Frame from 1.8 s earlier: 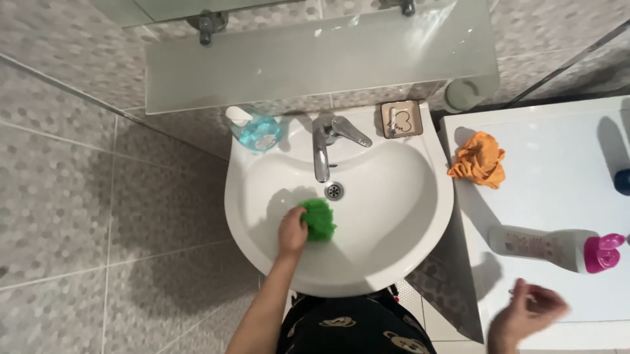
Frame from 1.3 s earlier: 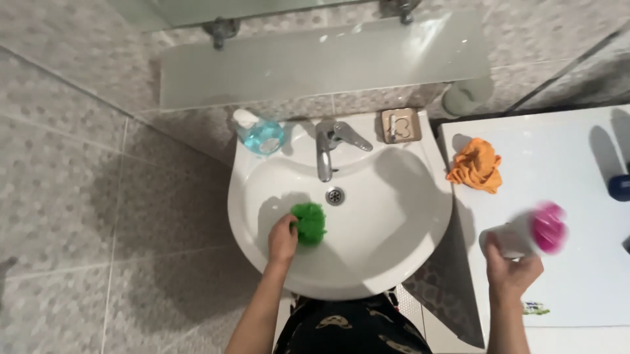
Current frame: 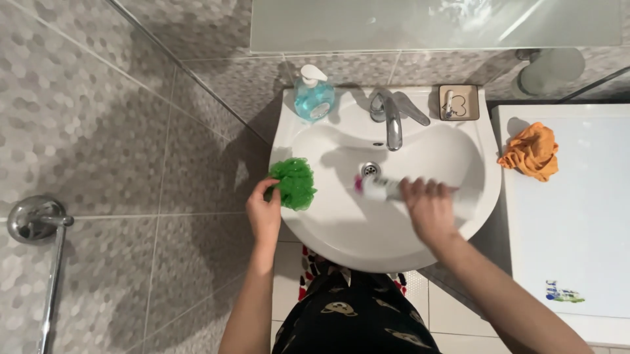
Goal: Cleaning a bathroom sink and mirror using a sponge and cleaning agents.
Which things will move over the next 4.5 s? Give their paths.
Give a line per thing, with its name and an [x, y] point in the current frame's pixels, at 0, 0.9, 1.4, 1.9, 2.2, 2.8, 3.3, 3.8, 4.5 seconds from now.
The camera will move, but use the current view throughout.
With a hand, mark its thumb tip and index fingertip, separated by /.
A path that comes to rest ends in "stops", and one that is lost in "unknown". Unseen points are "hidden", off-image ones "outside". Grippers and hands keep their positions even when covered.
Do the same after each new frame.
green mesh sponge: [292, 183] [294, 182] [292, 179] [293, 181] [301, 178] [316, 182] [316, 186] [316, 191] [325, 191]
white cleaner bottle with pink cap: [413, 193] [538, 193] [431, 220] [567, 235] [515, 268] outside [608, 4] stops
clear pump bottle of blue soap: [314, 97] [314, 97] [314, 97] [314, 97] [314, 97] [314, 97] [314, 97] [319, 121] hidden
left hand: [276, 188]/[276, 181] [281, 185]/[281, 177] [279, 181]/[280, 173] [281, 182]/[282, 175] [287, 179]/[287, 172] [303, 183]/[302, 176] [304, 189]/[301, 182] [303, 193]/[301, 185] [312, 191]/[311, 185]
right hand: [423, 201]/[412, 177] [524, 194]/[525, 189] [431, 226]/[424, 216] [563, 235]/[561, 238] [517, 276]/[516, 262] outside [438, 95]/[446, 82] [316, 103]/[322, 86] unknown

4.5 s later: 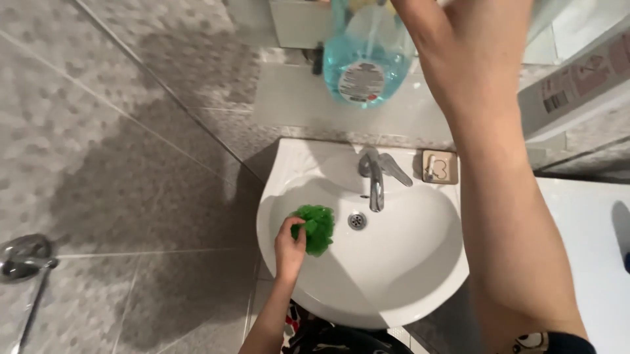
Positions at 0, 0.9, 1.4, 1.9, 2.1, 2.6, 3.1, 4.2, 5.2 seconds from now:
green mesh sponge: [314, 228] [328, 224] [328, 222] [329, 224] [347, 245] [319, 251] [365, 230] [288, 234] [421, 234]
square beige heart dish with toothbrush head: [439, 167] [452, 189] [462, 115] [454, 98] stops
left hand: [302, 227]/[301, 221] [313, 226]/[313, 219] [313, 221]/[313, 215] [316, 228]/[314, 222] [335, 245]/[333, 238] [297, 235]/[294, 226] [274, 228]/[259, 214] [271, 230]/[262, 213] [279, 233]/[264, 210]

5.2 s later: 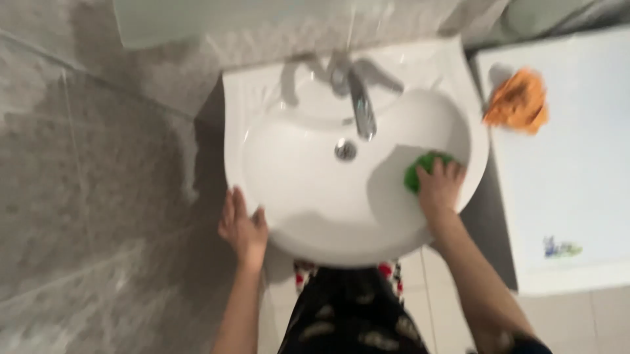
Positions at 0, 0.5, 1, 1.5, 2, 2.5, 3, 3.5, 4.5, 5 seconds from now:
green mesh sponge: [428, 172] [415, 214] [332, 249] [259, 241] [291, 111] [275, 117] [284, 117] [308, 141] [416, 107] [443, 109]
left hand: [261, 217]/[234, 196] [262, 216]/[234, 196] [251, 214]/[229, 197] [218, 217]/[217, 205] [254, 216]/[229, 204] [252, 220]/[223, 207] [250, 223]/[222, 207] [247, 218]/[221, 203] [245, 221]/[219, 206] [245, 223]/[219, 207]
right hand: [397, 213]/[399, 192] [400, 240]/[402, 220] [338, 257]/[343, 233] [268, 254]/[250, 235] [284, 120]/[280, 102] [276, 141]/[266, 115] [289, 132]/[281, 106] [317, 157]/[311, 143] [403, 116]/[412, 90] [425, 91]/[440, 78]

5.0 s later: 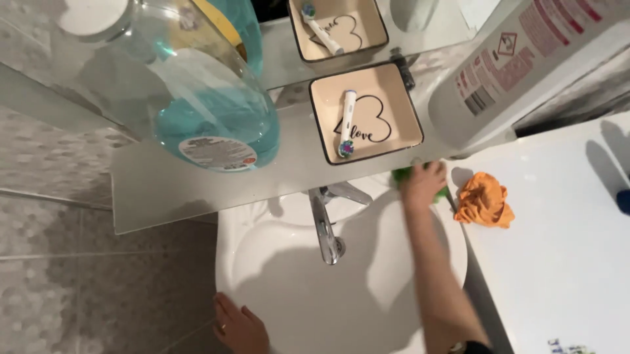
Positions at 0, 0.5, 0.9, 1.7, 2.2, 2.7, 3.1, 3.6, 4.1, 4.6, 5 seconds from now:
green mesh sponge: [417, 182] [424, 209] [430, 243] [380, 209] [322, 245] [325, 302] [328, 308] [311, 325] [297, 324] [299, 265] [312, 245]
right hand: [399, 167]/[409, 155] [420, 220]/[417, 197] [423, 256]/[412, 237] [379, 221]/[381, 206] [340, 250]/[339, 236] [340, 307]/[334, 289] [356, 291]/[346, 275] [334, 318]/[328, 301] [314, 339]/[308, 311] [320, 269]/[317, 259] [322, 244]/[322, 237]

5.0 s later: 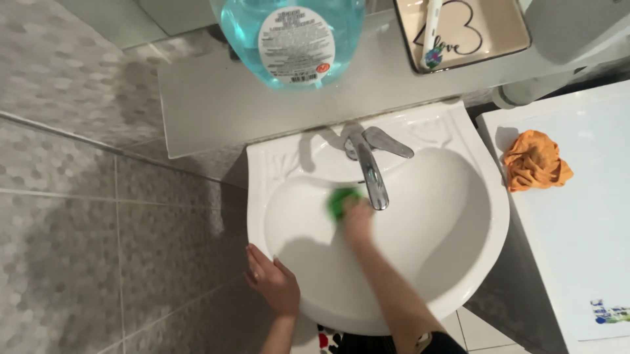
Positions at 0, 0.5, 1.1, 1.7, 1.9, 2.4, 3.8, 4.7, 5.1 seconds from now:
green mesh sponge: [344, 205] [363, 192] [341, 190] [311, 167] [337, 176] [318, 162] [434, 143] [398, 167] [399, 165]
right hand: [354, 204]/[354, 198] [357, 195]/[382, 190] [344, 197]/[366, 188] [316, 178]/[305, 160] [329, 194]/[325, 168] [306, 165]/[306, 159] [430, 131]/[425, 116] [403, 170]/[399, 153] [409, 170]/[404, 148]

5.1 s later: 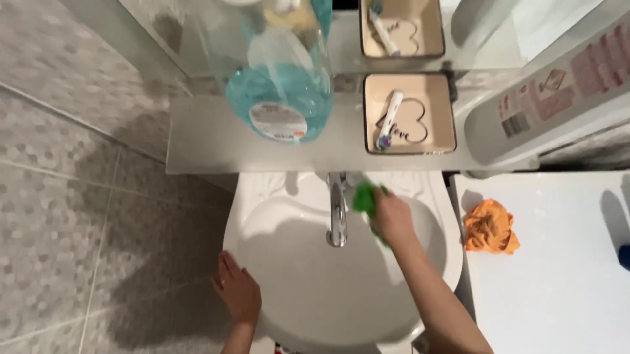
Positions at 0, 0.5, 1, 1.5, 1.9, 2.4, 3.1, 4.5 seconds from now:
green mesh sponge: [369, 202] [339, 182] [342, 188] [350, 193] [399, 208] [403, 192] [366, 196] [330, 227]
right hand: [377, 208]/[376, 188] [336, 192]/[335, 183] [332, 183]/[328, 180] [338, 159]/[341, 146] [402, 198]/[407, 176] [395, 198]/[396, 180] [371, 198]/[382, 176] [347, 227]/[354, 220]

